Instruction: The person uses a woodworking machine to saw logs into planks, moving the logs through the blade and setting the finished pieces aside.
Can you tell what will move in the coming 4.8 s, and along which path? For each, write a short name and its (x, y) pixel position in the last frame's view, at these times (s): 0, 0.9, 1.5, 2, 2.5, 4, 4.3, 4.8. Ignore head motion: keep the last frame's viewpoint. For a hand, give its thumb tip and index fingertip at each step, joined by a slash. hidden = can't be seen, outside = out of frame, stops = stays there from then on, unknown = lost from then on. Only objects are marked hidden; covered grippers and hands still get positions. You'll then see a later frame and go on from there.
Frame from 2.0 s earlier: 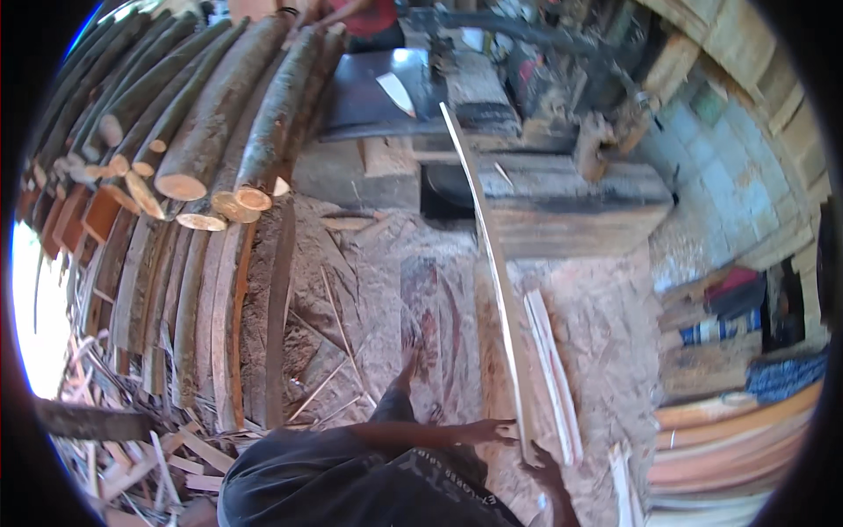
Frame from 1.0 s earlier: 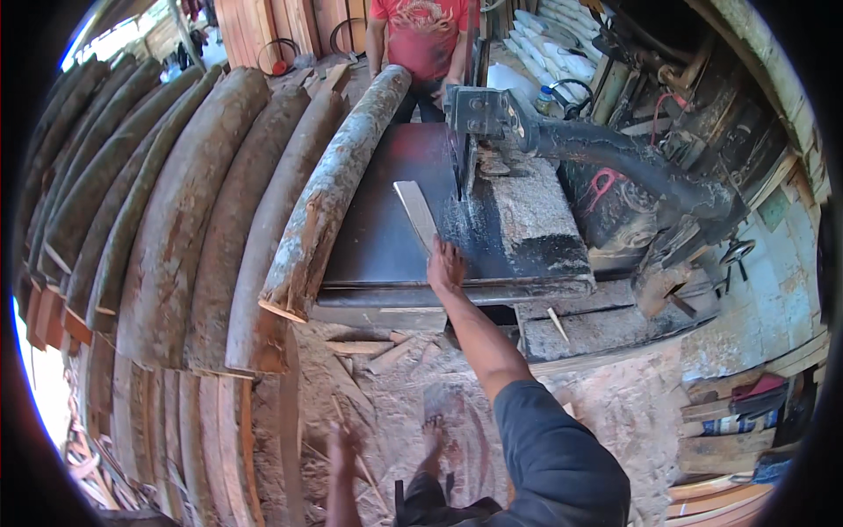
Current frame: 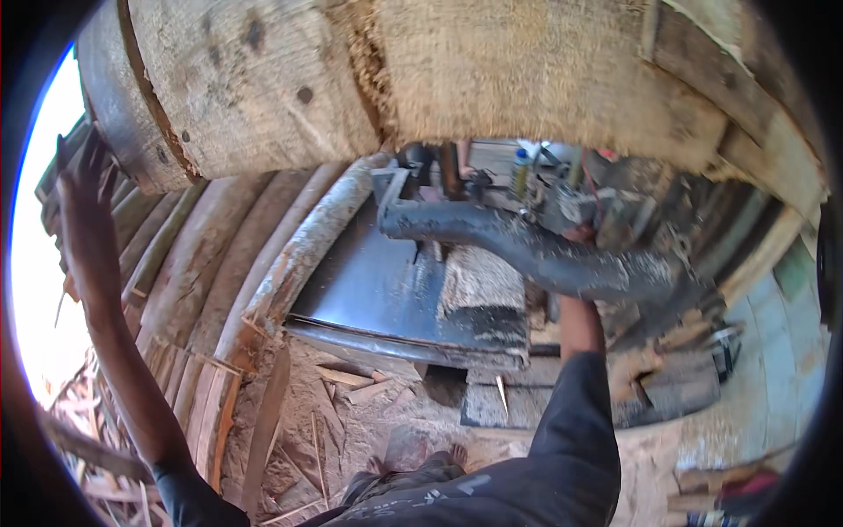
lichen-spotted log: (311, 241) (311, 241) (311, 241) (311, 241) (311, 241) (392, 266) (381, 289) (357, 344)
right hand: (583, 235)/(581, 226) (442, 164)/(445, 159) (448, 161)/(450, 156) (569, 228)/(582, 215) (436, 517)/(445, 513) (410, 339)/(409, 345) (403, 378)/(386, 381) (393, 439)/(378, 441)

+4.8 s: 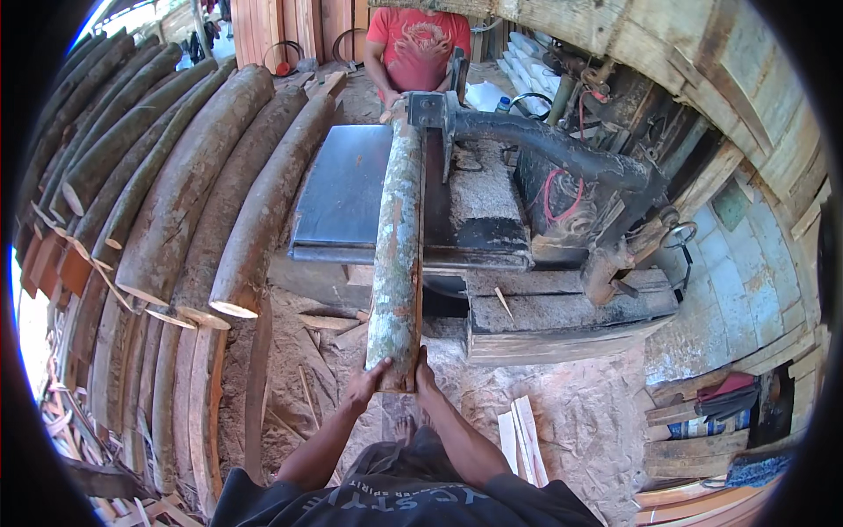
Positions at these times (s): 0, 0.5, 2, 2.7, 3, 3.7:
lichen-spotted log: (398, 244) (395, 366) (524, 249) stops
bark-covered slab: (420, 250) (420, 338) (498, 413) hidden hidden hidden
left hand: (387, 360)/(375, 349) (385, 444)/(374, 425) (368, 259)/(368, 262) outside outside (333, 455)/(329, 455)
right hand: (425, 348)/(403, 360) (424, 419)/(404, 419) outside outside (489, 449)/(485, 442) (466, 463)/(471, 464)

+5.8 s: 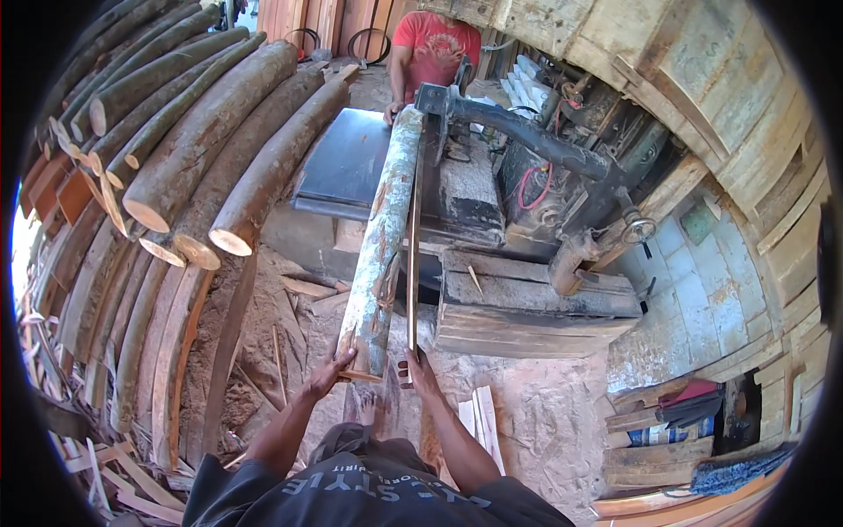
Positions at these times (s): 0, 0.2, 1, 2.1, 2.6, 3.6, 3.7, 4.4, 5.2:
lichen-spotted log: (383, 237) (383, 266) (384, 388) (455, 133) (455, 133) (455, 133) (455, 133) (455, 133) (425, 214)
bark-covered slab: (414, 250) (416, 265) (413, 341) (430, 375) outside hidden hidden hidden hidden
narrow bark-covered slab: hidden hidden hidden hidden hidden hidden hidden (410, 173) (400, 225)
left hand: (351, 351)/(343, 334) (350, 371)/(341, 353) (348, 467)/(348, 448) (406, 239)/(414, 251) outside (376, 431)/(372, 423) (363, 428)/(358, 422) (373, 281)/(367, 283) (396, 307)/(385, 292)
right hand: (406, 349)/(410, 345) (409, 367)/(411, 362) (414, 470)/(419, 455) (462, 519)/outside outside (433, 435)/(437, 434) (438, 435)/(441, 435) (435, 277)/(436, 287) (416, 311)/(426, 307)

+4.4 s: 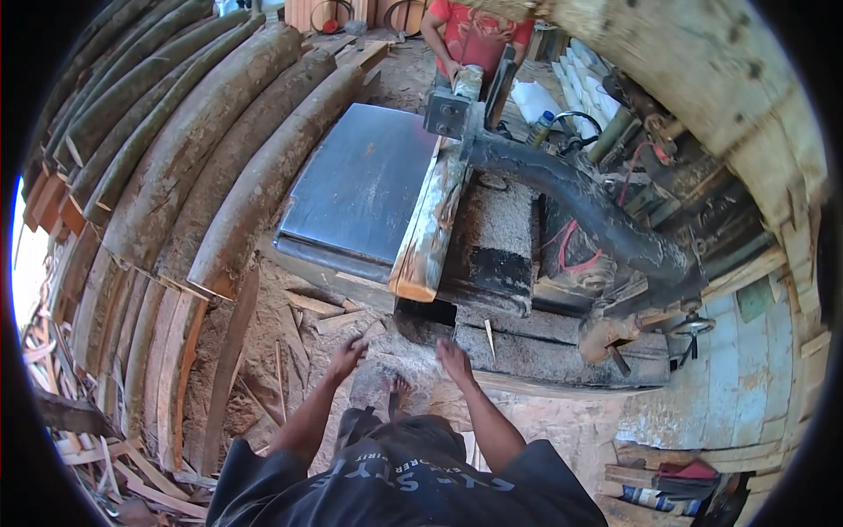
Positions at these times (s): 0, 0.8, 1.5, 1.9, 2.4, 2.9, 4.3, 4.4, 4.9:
lichen-spotted log: (437, 198) (413, 294) (394, 394) (357, 467) (348, 405) (427, 183) stops
narrow bark-covered slab: (418, 204) (393, 290) (371, 383) (334, 438) (328, 377) (285, 403) hidden hidden hidden
left hand: (361, 346)/(358, 341) (373, 409)/(367, 377) (355, 508)/(350, 475) outside/(309, 519) (315, 504)/(320, 490) outside outside (290, 522)/(293, 514) (266, 428)/(267, 426)
right hand: (436, 344)/(437, 350) (396, 413)/(415, 393) (381, 507)/(394, 483) outside (346, 513)/(363, 491) (298, 394)/(280, 391) outside unknown

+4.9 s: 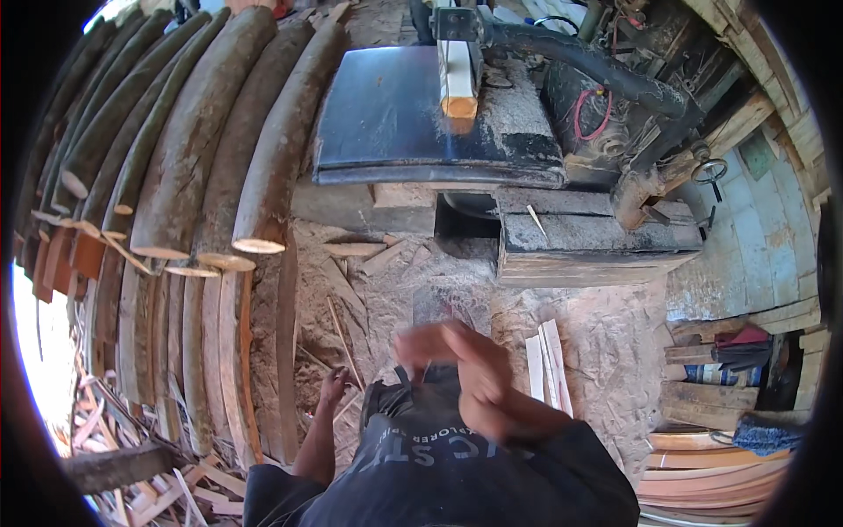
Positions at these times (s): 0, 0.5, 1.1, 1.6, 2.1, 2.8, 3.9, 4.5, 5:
lichen-spotted log: (457, 70) (457, 70) (478, 112) (488, 208) (511, 341) (531, 381) (510, 355) stops
thin bark-edged board: hidden (440, 99) (443, 137) (445, 200) (453, 266) (432, 282) (453, 65) stops
left hand: (346, 369)/(346, 369) (408, 226)/(406, 230) (442, 200)/(451, 217) (444, 297)/(451, 300) (457, 377)/(469, 369) (455, 406)/(458, 405) (551, 462)/(540, 463) unknown
right hand: (490, 417)/(451, 323) (474, 252)/(473, 253) (478, 230)/(486, 230) (484, 327)/(491, 313) (491, 404)/(500, 380) (526, 480)/(501, 477) outside (526, 417)/(520, 416) (484, 384)/(485, 385)

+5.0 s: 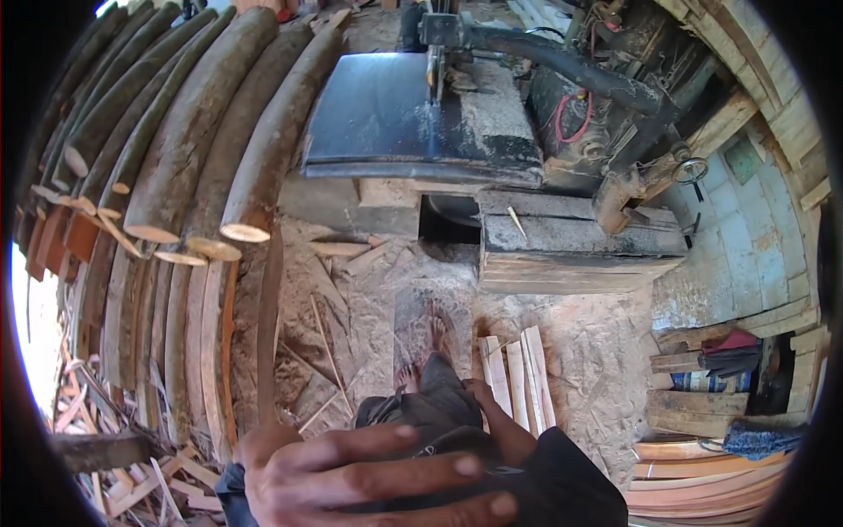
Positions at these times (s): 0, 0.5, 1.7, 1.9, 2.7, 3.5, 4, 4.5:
thin bark-edged board: (435, 72) (435, 72) (422, 98) (415, 105) (420, 172) (430, 271) (501, 412) hidden
left hand: outside (439, 239)/(452, 209) (431, 143)/(424, 135) (425, 153)/(409, 148) (421, 291)/(412, 277) (425, 399)/(414, 374) (511, 418)/(511, 421) (418, 353)/(408, 333)
right hand: (460, 380)/(461, 382) (458, 304)/(460, 309) (413, 162)/(429, 152) (410, 205)/(423, 195) (409, 336)/(418, 316) (410, 436)/(419, 417) outside (468, 386)/(477, 381)

